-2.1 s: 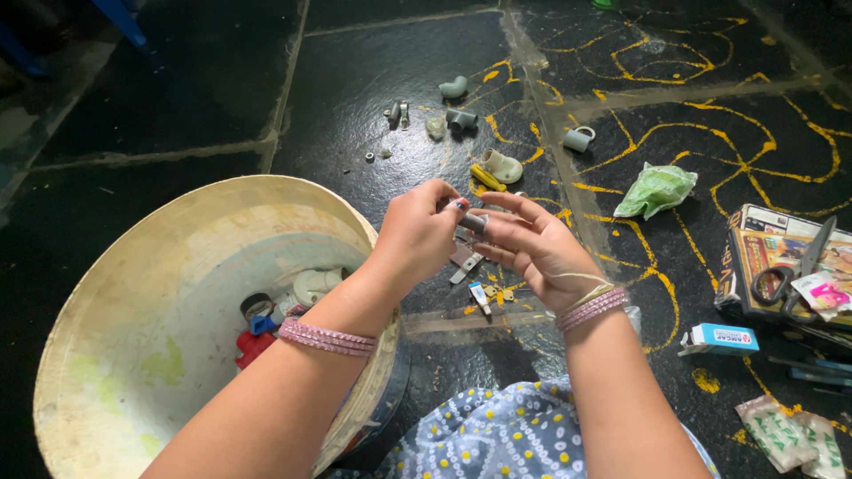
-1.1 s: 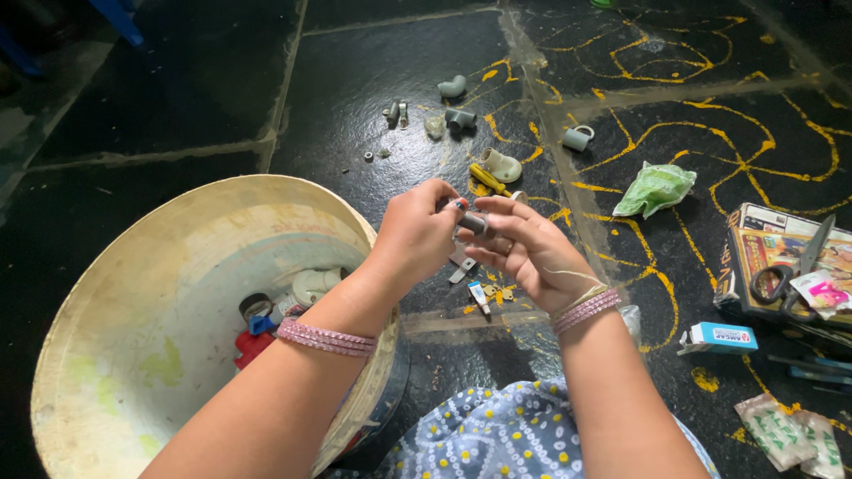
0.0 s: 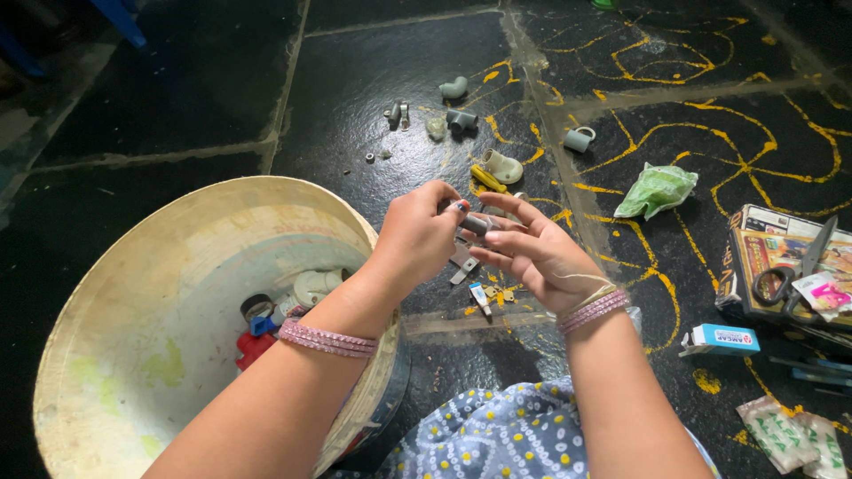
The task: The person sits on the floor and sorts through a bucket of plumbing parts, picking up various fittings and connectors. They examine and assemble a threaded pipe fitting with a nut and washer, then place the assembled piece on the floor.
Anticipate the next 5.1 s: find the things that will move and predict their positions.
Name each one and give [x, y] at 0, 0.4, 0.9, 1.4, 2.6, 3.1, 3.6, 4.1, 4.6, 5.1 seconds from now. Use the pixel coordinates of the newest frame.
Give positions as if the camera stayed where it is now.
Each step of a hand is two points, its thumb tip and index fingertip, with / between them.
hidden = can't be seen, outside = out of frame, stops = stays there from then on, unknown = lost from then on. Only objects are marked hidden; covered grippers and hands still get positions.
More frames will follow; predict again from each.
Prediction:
right hand: [494, 229]/[480, 205] [499, 219]/[477, 211] [496, 225]/[480, 211] [511, 209]/[485, 216] [506, 218]/[482, 218] [505, 206]/[477, 222] [505, 218]/[482, 216] [506, 210]/[480, 222] [506, 217]/[485, 220] [505, 221]/[485, 218]

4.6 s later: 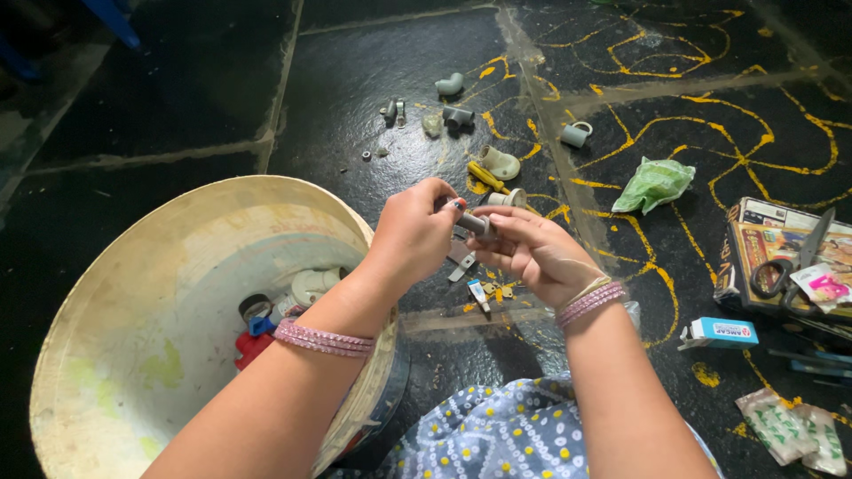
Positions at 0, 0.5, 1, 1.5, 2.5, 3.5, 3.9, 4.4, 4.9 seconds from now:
silver hex nut: [487, 229] [486, 229] [491, 229] [490, 230] [493, 231] [500, 229] [544, 232] [527, 273] [512, 309]
right hand: [503, 213]/[481, 216] [501, 217]/[481, 214] [502, 216]/[482, 213] [500, 218]/[483, 211] [495, 235]/[493, 215] [502, 233]/[492, 214] [533, 241]/[544, 226] [512, 308]/[518, 295] [546, 273]/[552, 262]

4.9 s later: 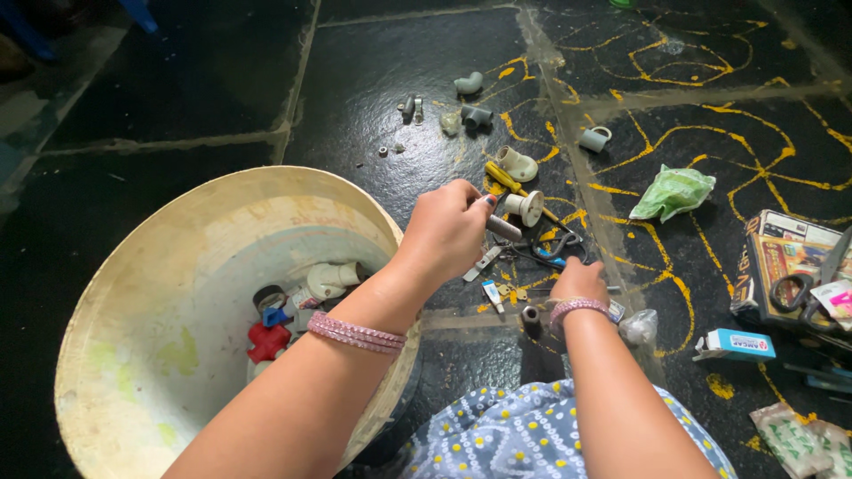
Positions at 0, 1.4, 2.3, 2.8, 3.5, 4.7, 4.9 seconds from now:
large threaded metal bolt: [494, 222] [512, 217] [503, 217] [493, 223] [504, 217] [498, 221] [497, 219]
rusty brown hex nut: hidden [553, 231] [546, 224] [538, 222] [547, 221] [533, 232] [532, 225]
left hand: [492, 196]/[484, 209] [498, 191]/[501, 205] [483, 193]/[494, 210] [482, 198]/[494, 223] [492, 187]/[486, 224] [486, 190]/[478, 214] [482, 187]/[478, 208]
right hand: [565, 278]/[571, 267] [560, 240]/[556, 214] [543, 241]/[549, 209] [532, 240]/[555, 197] [541, 241]/[554, 206] [560, 223]/[526, 231] [538, 238]/[531, 199]

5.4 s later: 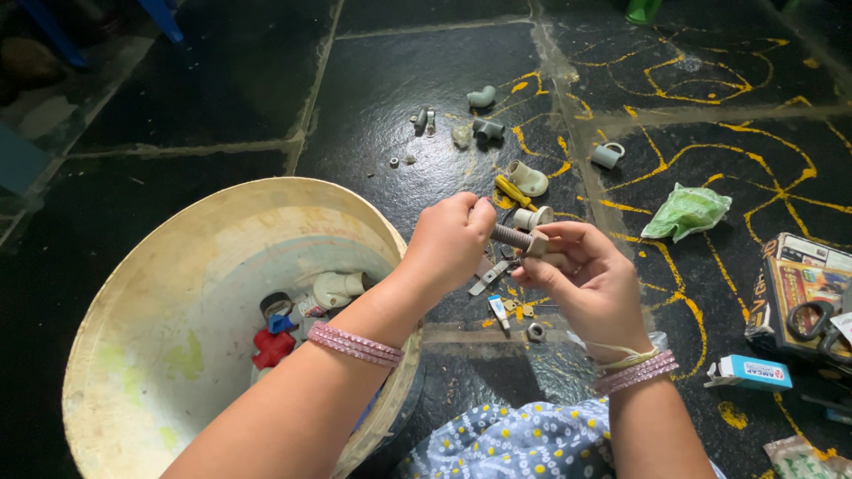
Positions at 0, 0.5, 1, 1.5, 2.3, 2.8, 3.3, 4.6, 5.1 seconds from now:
rusty brown hex nut: [537, 243] [535, 248] [532, 249] [531, 249] [529, 248] [529, 250] [529, 249] [521, 247] [518, 248]

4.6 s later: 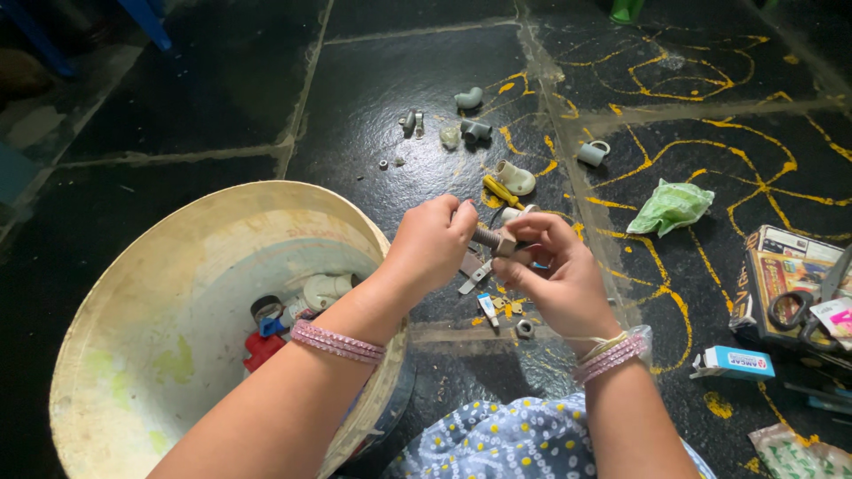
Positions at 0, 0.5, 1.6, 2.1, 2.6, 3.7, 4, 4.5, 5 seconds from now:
large threaded metal bolt: [483, 236] [482, 236] [482, 234] [483, 234] [487, 232] [501, 228] [506, 227] [512, 227] [516, 227]
rusty brown hex nut: [505, 243] [503, 245] [499, 241] [499, 240] [504, 239] [526, 233] [528, 231] [533, 232] [534, 233]
left hand: [472, 203]/[464, 225] [472, 204]/[464, 226] [473, 201]/[461, 220] [472, 203]/[461, 223] [479, 201]/[464, 231] [488, 241]/[498, 210] [499, 228]/[490, 207] [501, 233]/[502, 209] [499, 221]/[500, 211]
right hand: [506, 257]/[509, 227] [512, 253]/[509, 224] [497, 255]/[504, 220] [500, 251]/[498, 223] [494, 250]/[498, 223] [540, 221]/[519, 242] [549, 220]/[527, 238] [549, 220]/[528, 233] [548, 222]/[527, 229]

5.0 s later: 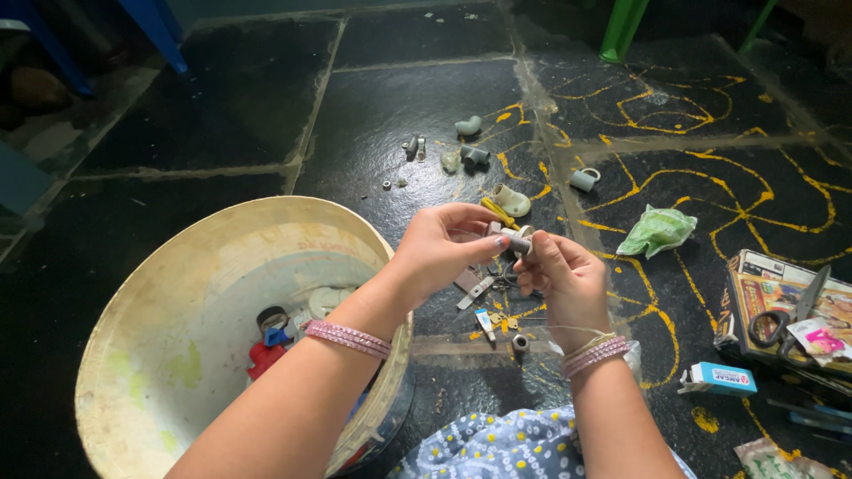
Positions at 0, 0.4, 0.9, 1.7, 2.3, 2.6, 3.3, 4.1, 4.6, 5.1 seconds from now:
left hand: [499, 235]/[499, 226] [500, 238]/[499, 228] [498, 228]/[496, 237] [492, 254]/[498, 221] [490, 229]/[498, 236] [497, 233]/[495, 222] [497, 226]/[499, 235] [495, 226]/[495, 229] [498, 225]/[494, 232] [498, 234]/[491, 232]
right hand: [543, 236]/[524, 243] [543, 236]/[525, 241] [541, 237]/[525, 241] [536, 243]/[525, 241] [523, 249]/[522, 236] stops

